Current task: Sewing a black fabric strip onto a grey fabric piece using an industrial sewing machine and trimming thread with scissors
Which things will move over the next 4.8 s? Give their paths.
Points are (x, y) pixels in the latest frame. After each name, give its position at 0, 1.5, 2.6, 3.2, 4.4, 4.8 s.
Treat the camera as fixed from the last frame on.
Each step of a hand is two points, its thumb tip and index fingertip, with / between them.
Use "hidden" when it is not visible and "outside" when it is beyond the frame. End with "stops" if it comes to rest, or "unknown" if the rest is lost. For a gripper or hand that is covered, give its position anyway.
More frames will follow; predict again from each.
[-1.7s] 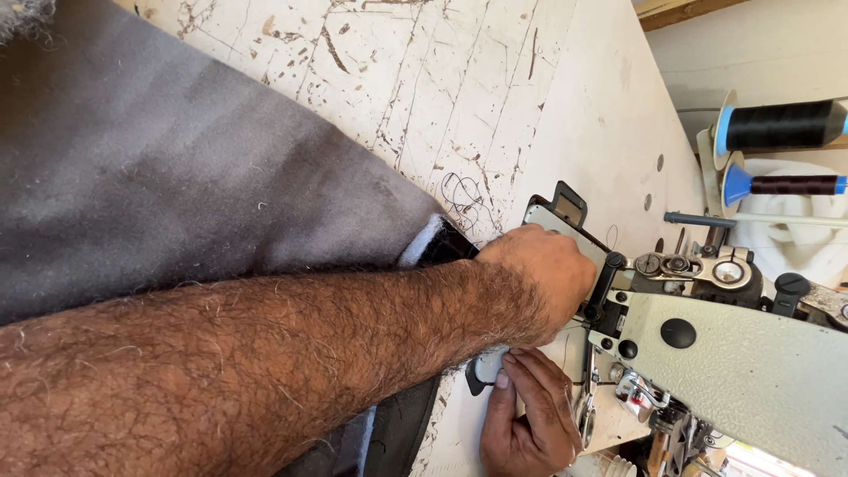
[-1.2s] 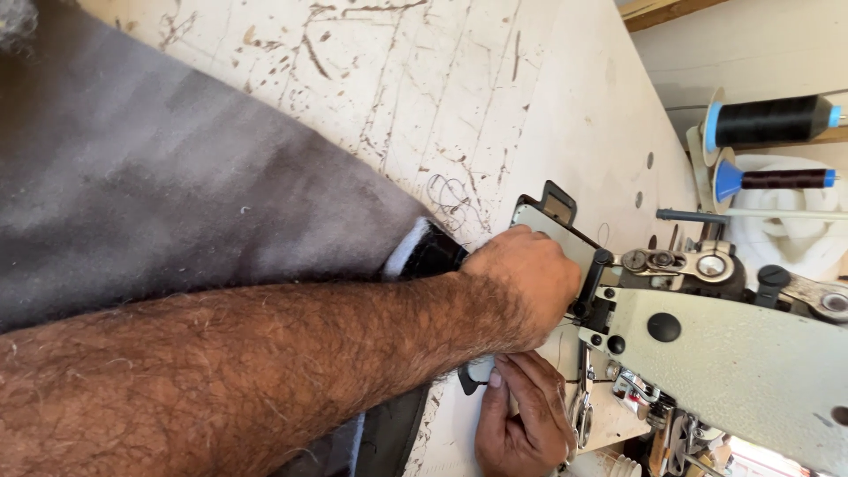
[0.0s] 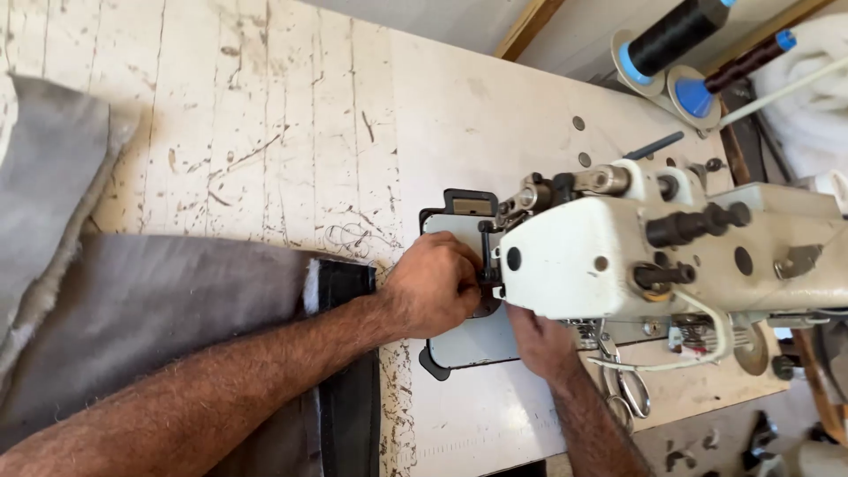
grey fabric panel with black edge strip: (146, 338) (146, 338) (146, 338) (146, 338) (102, 457) (122, 455)
narrow folded grey fabric strip: (46, 212) (46, 212) (46, 212) (46, 212) (46, 212) (0, 290)
left hand: (478, 288)/(470, 294) (582, 351)/(594, 338) (618, 370)/(591, 381) (591, 385)/(589, 365) (376, 370)/(327, 341) (320, 302)/(301, 241)
right hand: (503, 302)/(508, 313) (517, 324)/(515, 323) (498, 292)/(499, 305) (547, 331)/(536, 345) outside outside

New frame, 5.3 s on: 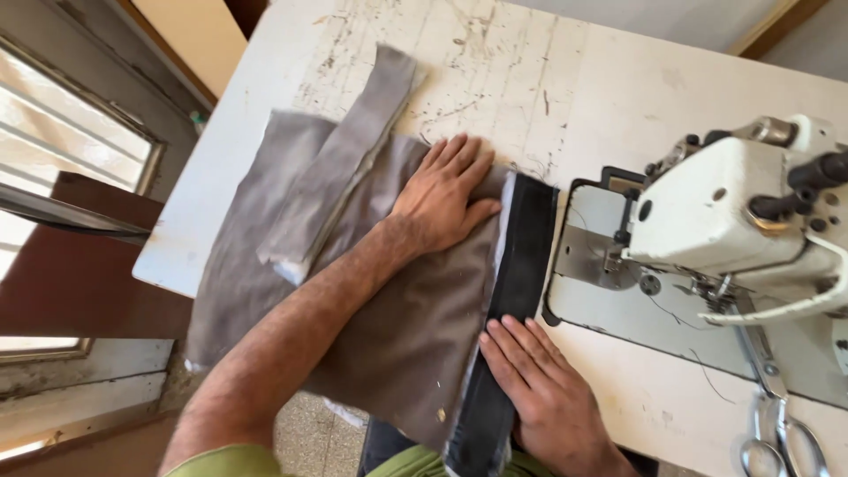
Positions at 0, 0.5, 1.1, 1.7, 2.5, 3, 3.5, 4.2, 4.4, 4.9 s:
grey fabric panel with black edge strip: (368, 285) (369, 280) (374, 262) (329, 265) (325, 258) (331, 252) (333, 256) (366, 260) (377, 260) (403, 307)
narrow folded grey fabric strip: (342, 166) (325, 178) (336, 149) (327, 158) (321, 159) (332, 151) (334, 150) (344, 160) (352, 160) (383, 196)
left hand: (498, 202)/(490, 150) (287, 146)/(232, 153) (293, 97)/(259, 93) (474, 220)/(473, 215) (483, 261)/(489, 236) (487, 300)/(510, 241) (494, 195)/(538, 139) (537, 249)/(549, 199) (535, 254)/(553, 200) (562, 324)/(590, 267)
right hand: (527, 379)/(481, 339) (504, 227)/(506, 185) (469, 232)/(489, 187) (507, 266)/(492, 266) (552, 279)/(535, 280) (519, 259)/(494, 249) (496, 277)/(500, 258) (524, 360)/(510, 299) (504, 408)/(468, 356) (486, 465)/(467, 425)

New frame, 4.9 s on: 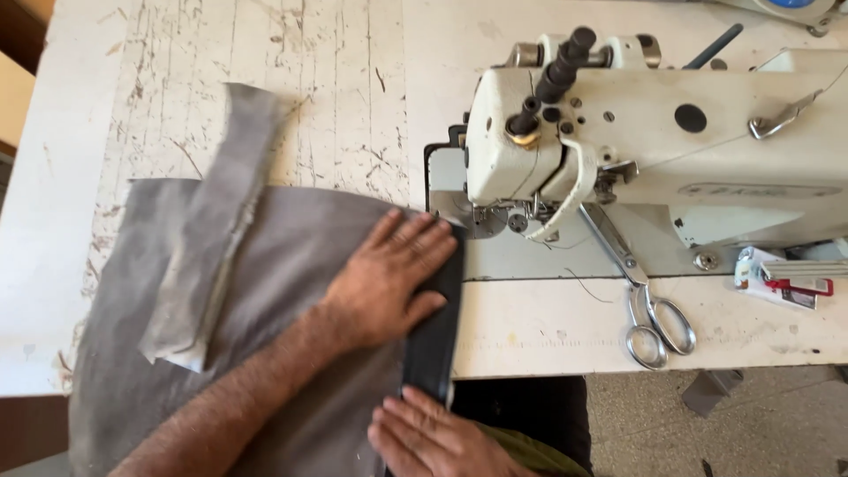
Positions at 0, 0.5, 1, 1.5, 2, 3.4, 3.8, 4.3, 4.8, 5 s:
grey fabric panel with black edge strip: (258, 338) (291, 339) (300, 318) (310, 328) (319, 331) (313, 310) (318, 307) (320, 306) stops
narrow folded grey fabric strip: (219, 228) (244, 232) (246, 233) (248, 232) (248, 234) (253, 228) stops
left hand: (442, 295)/(451, 233) (472, 305)/(480, 243) (477, 290)/(474, 223) (481, 282)/(472, 219) (492, 291)/(472, 218) (488, 285)/(471, 215) (487, 282)/(470, 214) (487, 279)/(473, 208) (489, 275)/(475, 202) (490, 272)/(476, 203)
right hand: (401, 459)/(374, 427) (462, 326)/(472, 248) (467, 303)/(480, 232) (477, 296)/(490, 230) (496, 277)/(514, 226) (819, 300)/(794, 350) (725, 287)/(781, 257) stops

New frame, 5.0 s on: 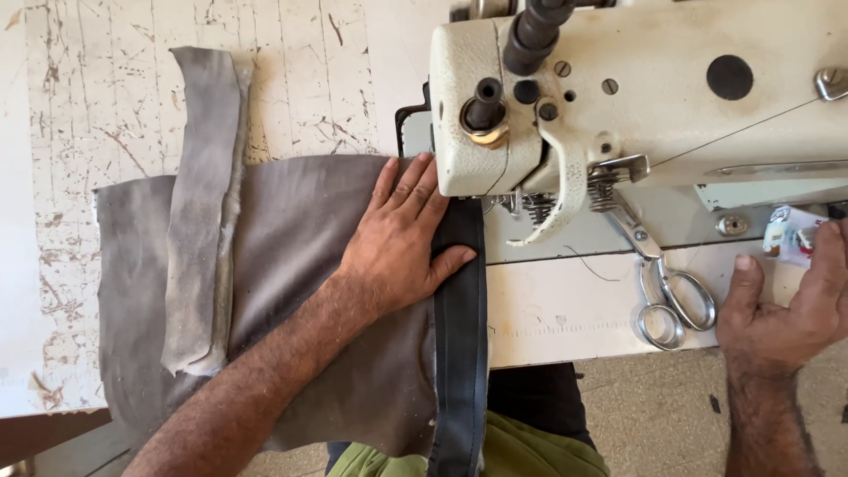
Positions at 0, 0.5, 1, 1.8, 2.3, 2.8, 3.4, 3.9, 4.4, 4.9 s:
grey fabric panel with black edge strip: (292, 302) (290, 310) (288, 313) (277, 336) (284, 336) (297, 334) (301, 320) (298, 306) (291, 277) (284, 246)
narrow folded grey fabric strip: (207, 209) (207, 209) (207, 209) (207, 209) (207, 209) (207, 209) (207, 209) (220, 192) (220, 163) (217, 137)
left hand: (477, 251)/(457, 170) (475, 261)/(451, 188) (474, 269)/(454, 191) (451, 218)/(450, 194) (449, 180)/(415, 170) (432, 178)/(425, 181) (424, 176)/(416, 182) (425, 156)/(417, 163) (433, 118)/(417, 128) (421, 79)/(416, 100)
right hand: (748, 256)/(829, 226) (750, 253)/(787, 233) (755, 256)/(784, 236) (477, 411)/(449, 384) (468, 433)/(455, 410) (472, 425)/(459, 401) (474, 414)/(457, 393) (468, 395)/(458, 374) (468, 352)/(455, 337) (470, 314)/(456, 303)

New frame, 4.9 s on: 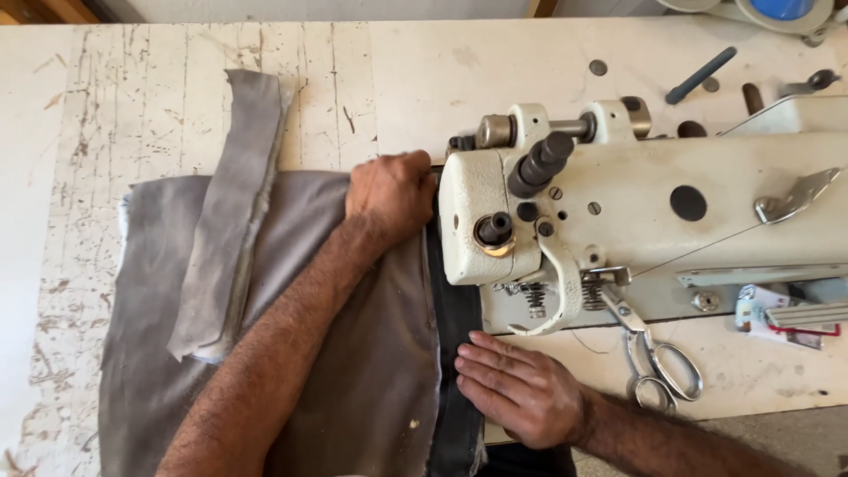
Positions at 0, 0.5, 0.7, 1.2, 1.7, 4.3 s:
grey fabric panel with black edge strip: (292, 325) (291, 299) (288, 283) (290, 257) (290, 230) (297, 145)
narrow folded grey fabric strip: (232, 215) (239, 190) (239, 177) (245, 154) (247, 132) (254, 78)
left hand: (424, 170)/(419, 187) (435, 150)/(413, 162) (434, 139)/(415, 151) (436, 119)/(417, 130) (438, 94)/(418, 103) (439, 20)/(426, 20)
right hand: (471, 396)/(457, 384) (478, 378)/(457, 365) (481, 382)/(455, 367) (476, 373)/(457, 358) (477, 350)/(450, 331) unknown

